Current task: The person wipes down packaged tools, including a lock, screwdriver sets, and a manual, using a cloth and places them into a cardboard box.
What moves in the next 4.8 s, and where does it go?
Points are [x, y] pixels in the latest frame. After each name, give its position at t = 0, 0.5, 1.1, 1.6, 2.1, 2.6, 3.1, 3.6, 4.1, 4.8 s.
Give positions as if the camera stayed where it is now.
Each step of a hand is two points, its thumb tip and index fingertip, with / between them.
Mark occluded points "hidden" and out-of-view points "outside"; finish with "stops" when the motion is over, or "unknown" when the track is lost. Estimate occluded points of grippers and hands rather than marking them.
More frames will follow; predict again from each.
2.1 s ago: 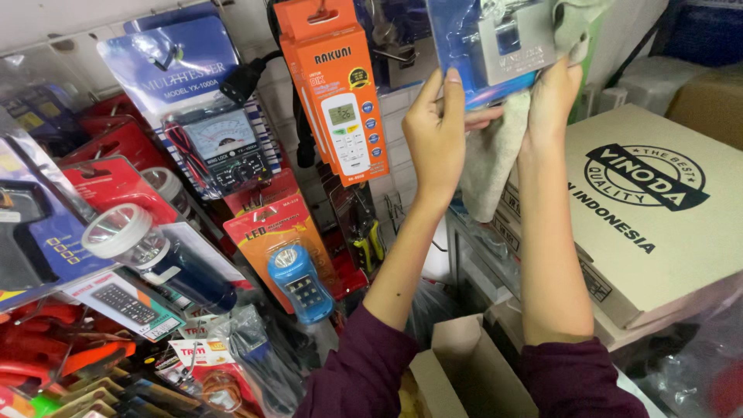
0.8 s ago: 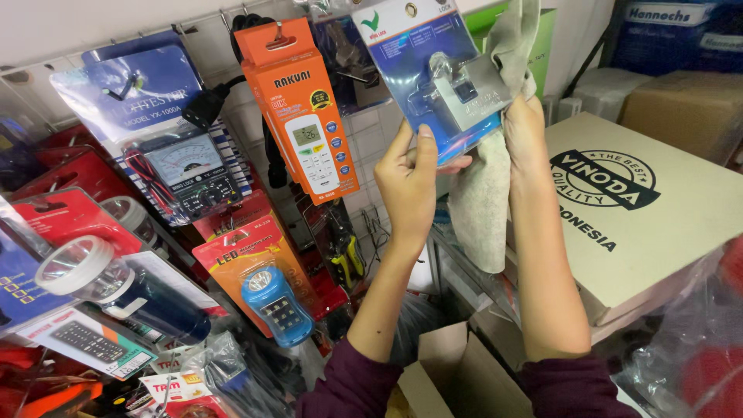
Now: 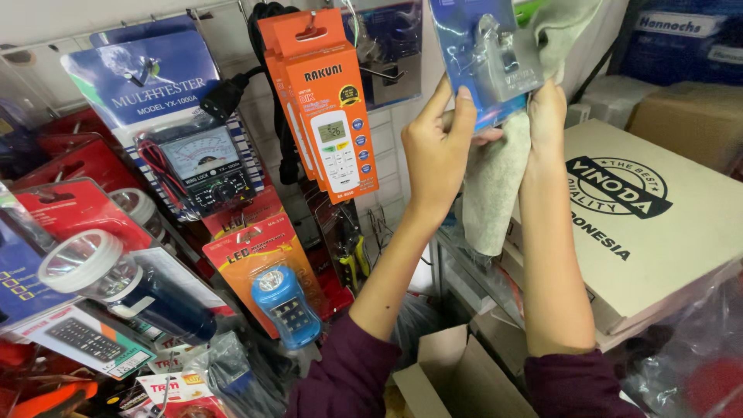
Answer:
padlock in blue blister pack: [485, 49] [481, 57] [506, 57] [554, 43] [562, 46] [552, 51] [468, 82] [428, 65] [423, 73] hidden
pale green cloth: [502, 157] [506, 155] [525, 167] [558, 187] [567, 191] [562, 184] [489, 153] [438, 132] [444, 123] [499, 285]
left hand: [469, 94]/[459, 58] [464, 92]/[453, 60] [508, 83]/[489, 43] [570, 65]/[537, 34] [575, 74]/[534, 41] [559, 80]/[524, 54] [442, 109]/[431, 84] [397, 109]/[397, 102] [408, 115]/[403, 104] [370, 404]/[386, 393]
right hand: [535, 61]/[506, 66] [532, 52]/[506, 57] [530, 67]/[509, 68] [553, 56]/[528, 57] [554, 59]/[532, 57] [545, 67]/[527, 62] [504, 71]/[497, 61] [466, 73]/[473, 55] [458, 69]/[463, 58] [556, 262]/[564, 247]

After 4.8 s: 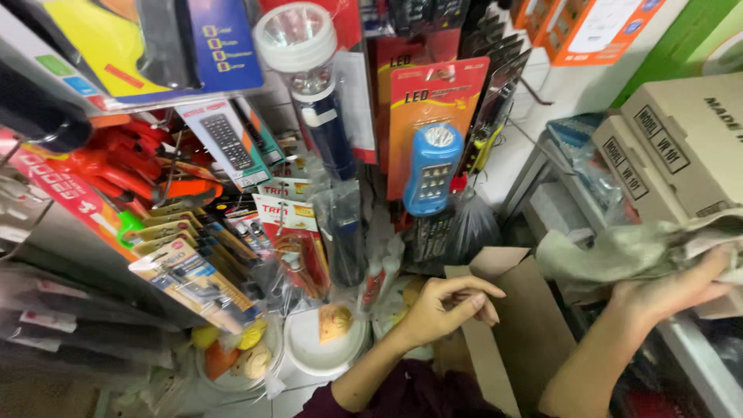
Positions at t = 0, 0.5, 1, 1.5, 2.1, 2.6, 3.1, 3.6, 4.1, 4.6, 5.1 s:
pale green cloth: [627, 253] [452, 350] outside outside outside outside outside outside outside outside outside
left hand: [482, 302]/[499, 300] [415, 380]/[423, 341] outside outside outside outside outside outside outside outside outside
right hand: [727, 251]/[738, 240] [469, 367]/[474, 340] outside/[377, 403] outside outside outside outside outside outside outside outside

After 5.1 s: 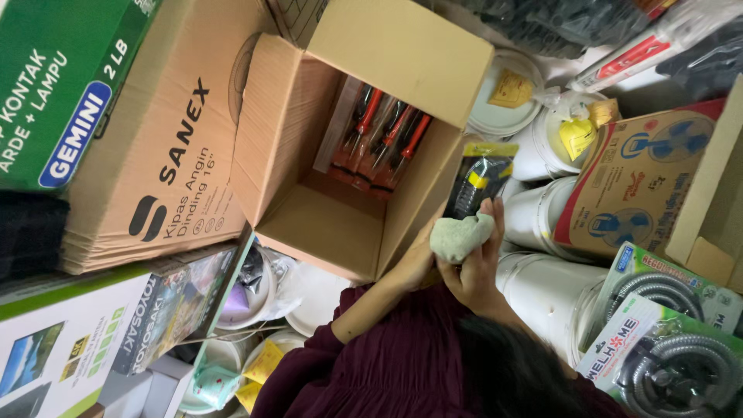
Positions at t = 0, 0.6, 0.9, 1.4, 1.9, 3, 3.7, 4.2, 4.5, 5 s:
pale green cloth: [460, 237] [512, 203] [570, 205] [473, 269] [613, 214] [620, 177] [671, 47] [617, 84] [676, 61] outside
utility knives in yellow and black pack: [476, 188] [470, 272] [531, 267] [504, 210] [567, 195] [689, 125] outside outside outside outside
left hand: [440, 219]/[457, 199] [452, 267]/[474, 236] [432, 267]/[481, 243] [463, 196]/[482, 165] [524, 179]/[538, 172] [595, 125]/[609, 116] [615, 39]/[636, 47] outside outside outside/[621, 27]
right hand: [439, 250]/[471, 214] [519, 201]/[511, 200] [601, 211]/[578, 208] [525, 232]/[499, 223] [626, 218]/[622, 183] [625, 182]/[622, 170] [644, 66]/[686, 43] [600, 96]/[619, 89] [688, 61]/[703, 40] outside

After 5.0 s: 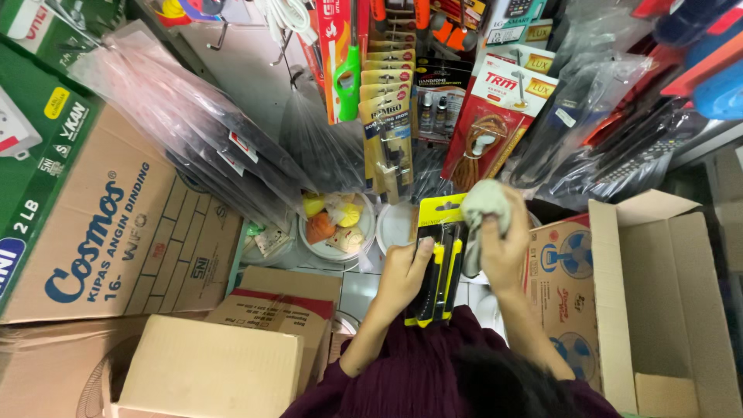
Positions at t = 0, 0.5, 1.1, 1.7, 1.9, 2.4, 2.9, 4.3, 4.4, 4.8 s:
pale green cloth: [484, 215] [497, 233] [496, 233] [544, 248] [515, 260] [427, 287] [474, 290] [485, 276] [503, 280] [519, 289]
utility knives in yellow and black pack: [439, 260] [455, 293] [463, 281] [468, 283] [454, 270] [391, 264] [368, 269] [463, 258] [480, 254] [506, 246]
left hand: [429, 241]/[426, 259] [466, 266]/[453, 285] [465, 266]/[462, 266] [459, 268]/[459, 270] [438, 250]/[437, 258] [374, 244]/[392, 257] [349, 235]/[359, 255] [434, 230]/[455, 240] [456, 230]/[474, 236] [491, 237]/[479, 248]
right hand: [487, 211]/[498, 188] [477, 236]/[493, 226] [498, 240]/[506, 217] [567, 205]/[529, 207] [552, 238]/[524, 219] [434, 297]/[427, 278] [486, 269]/[480, 258] [473, 289]/[483, 259] [489, 286]/[494, 256] [531, 265]/[512, 240]

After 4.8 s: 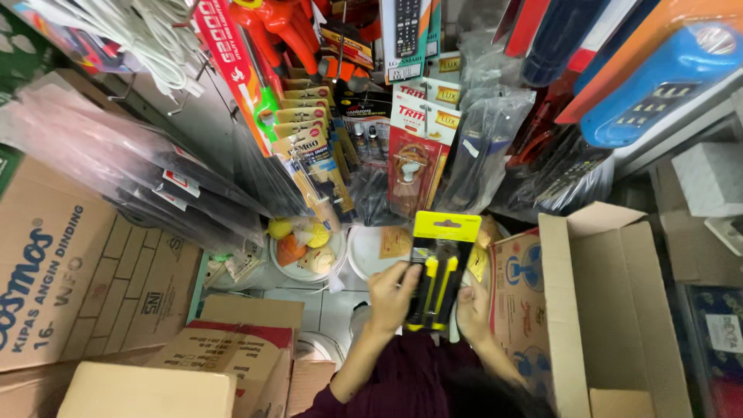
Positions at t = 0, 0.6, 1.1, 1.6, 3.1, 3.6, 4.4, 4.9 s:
pale green cloth: [457, 313] [336, 293] [247, 260] [138, 167] [127, 137] [148, 126] [254, 222] [290, 226]
utility knives in yellow and black pack: [439, 272] [303, 225] [214, 193] [102, 57] outside outside outside [45, 1]
left hand: [416, 266]/[409, 277] [262, 224]/[271, 225] [134, 182]/[150, 193] outside/[21, 87] outside outside outside [152, 159]/[163, 148]
right hand: [465, 290]/[452, 263] [329, 264]/[332, 263] [220, 239]/[229, 236] [115, 122]/[130, 119] [98, 94]/[104, 76] [129, 82]/[136, 69] [242, 206]/[246, 202] [278, 212]/[283, 207]

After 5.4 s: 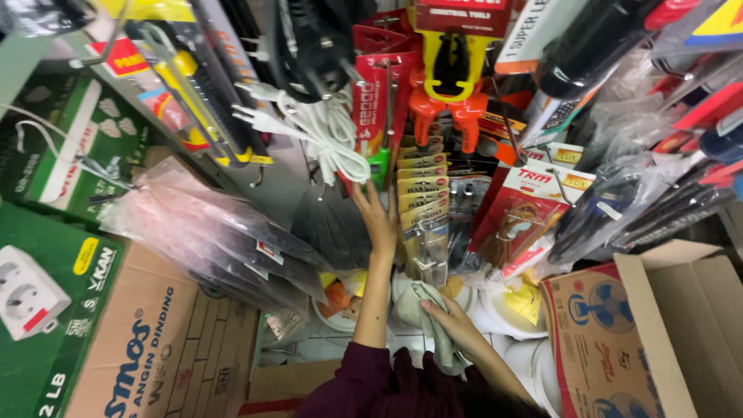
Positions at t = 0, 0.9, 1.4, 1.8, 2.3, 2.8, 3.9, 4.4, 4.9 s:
pale green cloth: [432, 316] [560, 369] outside outside outside outside outside outside outside
left hand: [391, 191]/[369, 175] [468, 350]/[469, 340] outside outside outside outside outside outside outside
right hand: [426, 303]/[418, 294] [579, 364]/[562, 336] outside/[594, 388] outside outside outside outside outside outside

